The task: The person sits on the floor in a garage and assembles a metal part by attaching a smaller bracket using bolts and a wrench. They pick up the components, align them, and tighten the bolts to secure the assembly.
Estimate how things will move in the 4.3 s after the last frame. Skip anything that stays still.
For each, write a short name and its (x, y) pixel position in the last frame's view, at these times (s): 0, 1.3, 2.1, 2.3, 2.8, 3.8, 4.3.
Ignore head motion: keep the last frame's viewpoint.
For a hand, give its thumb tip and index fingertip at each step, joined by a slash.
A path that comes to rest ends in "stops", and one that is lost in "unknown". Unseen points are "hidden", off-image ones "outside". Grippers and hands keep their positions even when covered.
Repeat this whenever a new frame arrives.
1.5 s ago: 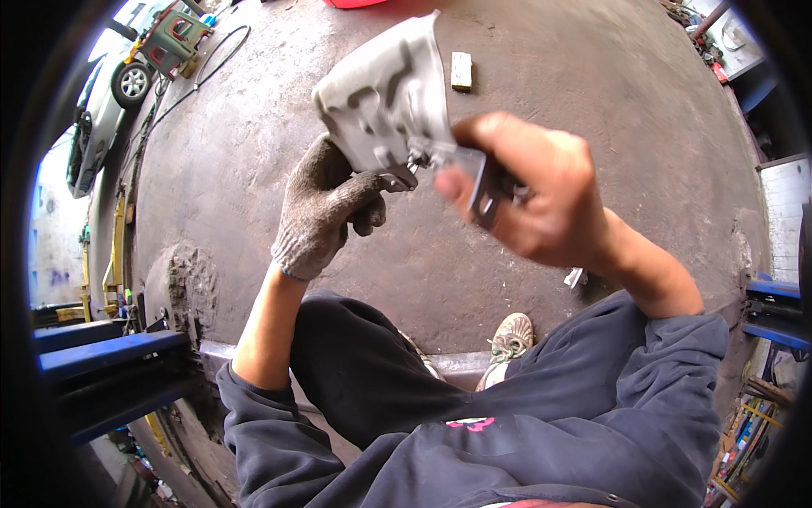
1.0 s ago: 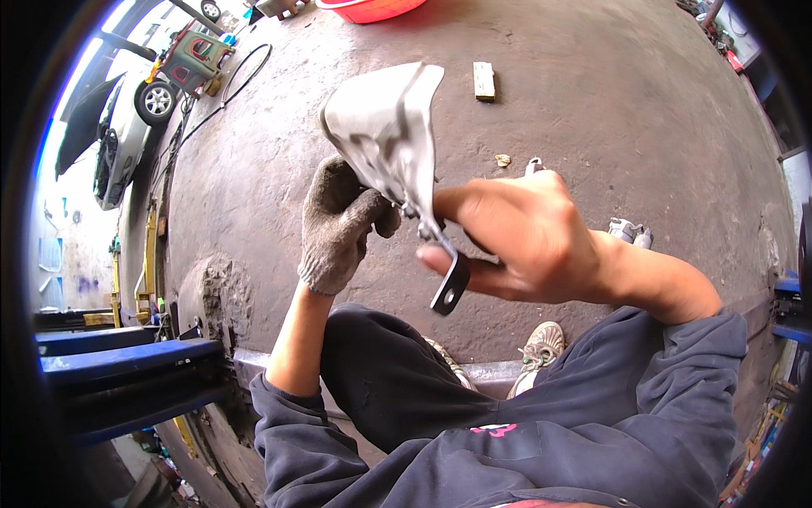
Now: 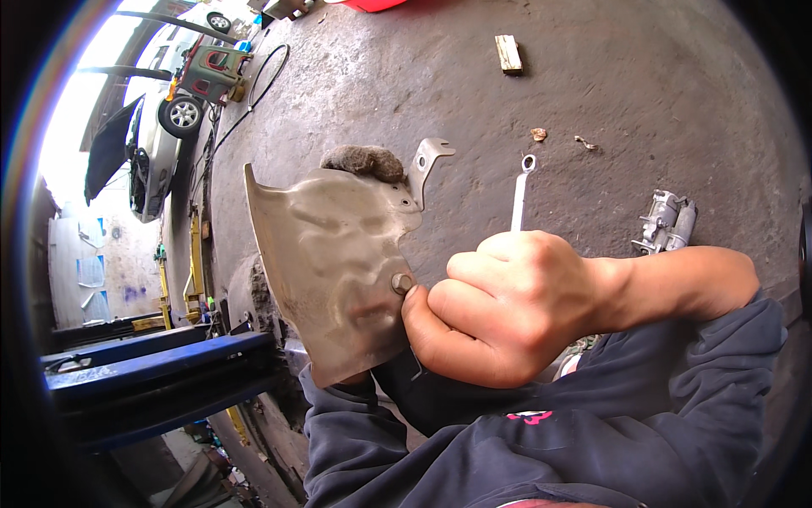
stamped metal heat shield with brackets: (337, 269) (444, 120) (444, 120) (440, 121) (421, 128) (437, 86) (459, 94)
left hand: (353, 218)/(353, 193) (399, 159)/(403, 149) (403, 161)/(411, 150) (396, 160)/(406, 149) (389, 164)/(403, 143) (397, 161)/(411, 141) (417, 164)/(428, 139)
right hand: (452, 314)/(434, 299) (466, 184)/(471, 175) (469, 197)/(472, 179) (466, 208)/(467, 183) (453, 268)/(448, 218) (489, 167)/(518, 161) (539, 104)/(547, 135)

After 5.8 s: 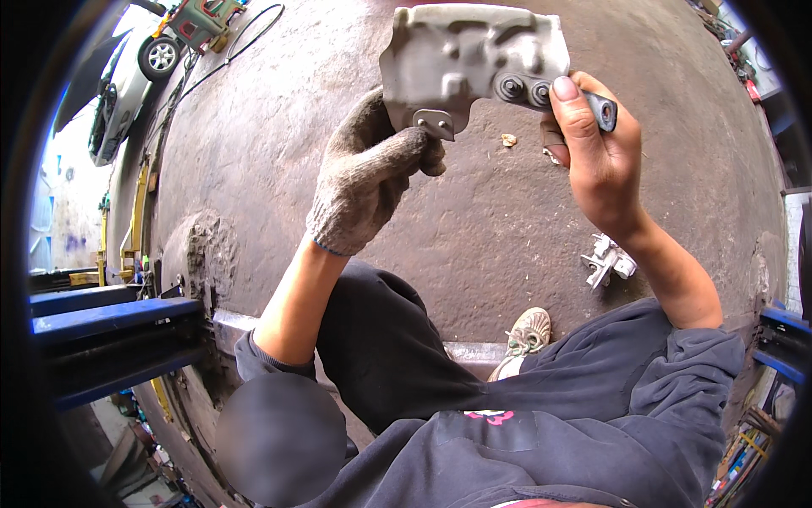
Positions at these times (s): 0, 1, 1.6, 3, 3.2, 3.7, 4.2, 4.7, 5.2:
stamped metal heat shield with brackets: (472, 58) (462, 64) (454, 67) (452, 79) (452, 78) (452, 75) (450, 72) (372, 139) (345, 241)
left hand: (415, 132)/(424, 99) (400, 121)/(412, 110) (396, 125)/(404, 109) (386, 131)/(400, 114) (390, 133)/(398, 113) (388, 131)/(398, 108) (388, 130)/(400, 117) (384, 143)/(390, 120) (309, 208)/(335, 163)
right hand: (558, 83)/(555, 123) (517, 121)/(524, 121) (505, 143)/(516, 128) (497, 154)/(505, 139) (494, 153)/(505, 138) (495, 153)/(504, 138) (503, 147)/(507, 135) (472, 231)/(456, 201) (460, 266)/(444, 251)

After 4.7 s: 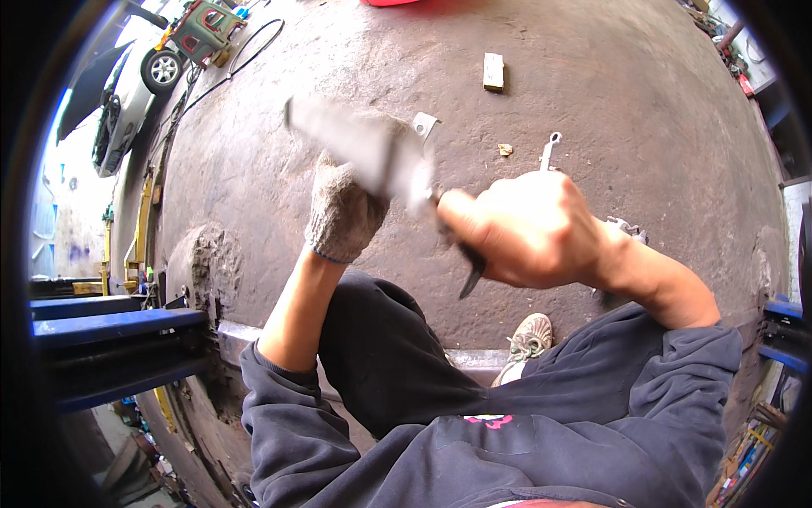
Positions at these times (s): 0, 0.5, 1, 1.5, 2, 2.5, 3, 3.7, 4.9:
stamped metal heat shield with brackets: (368, 150) (344, 244) (350, 226) (330, 167) (366, 236) (377, 231) (387, 167) (363, 142) (359, 153)
left hand: (380, 154)/(385, 132) (311, 214)/(334, 172) (395, 194)/(394, 163) (368, 126)/(398, 118) (353, 186)/(373, 172) (372, 183)/(395, 174) (403, 196)/(402, 172) (383, 176)/(389, 184) (386, 200)/(395, 182)
right hand: (462, 232)/(446, 204) (453, 266)/(436, 251) (445, 150)/(471, 97) (432, 121)/(455, 115) (424, 180)/(435, 169) (419, 194)/(467, 199) (432, 147)/(448, 168) (435, 143)/(464, 167) (466, 134)/(477, 176)

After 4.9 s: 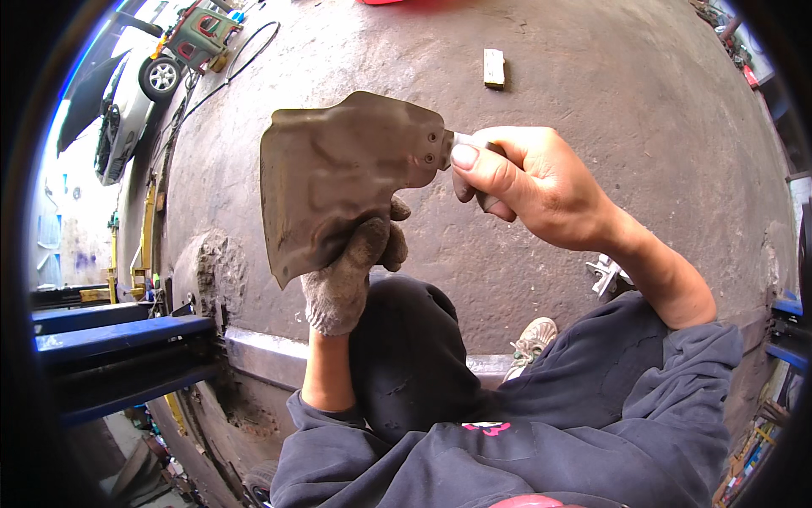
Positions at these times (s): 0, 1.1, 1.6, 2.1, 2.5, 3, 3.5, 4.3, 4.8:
stamped metal heat shield with brackets: (343, 178) (344, 179) (343, 177) (344, 176) (347, 180) (345, 183) (342, 187) (332, 181) (326, 179)
left hand: (375, 225)/(386, 203) (378, 221)/(391, 208) (380, 218)/(392, 207) (377, 220)/(386, 202) (379, 227)/(382, 198) (376, 228)/(383, 208) (373, 233)/(374, 206) stops
right hand: (454, 156)/(471, 197) (451, 167)/(480, 199) (454, 160)/(483, 195) (456, 162)/(481, 196) (459, 166)/(483, 201) (457, 175)/(483, 213) (462, 183)/(484, 225) (451, 180)/(487, 215) (442, 183)/(480, 214)

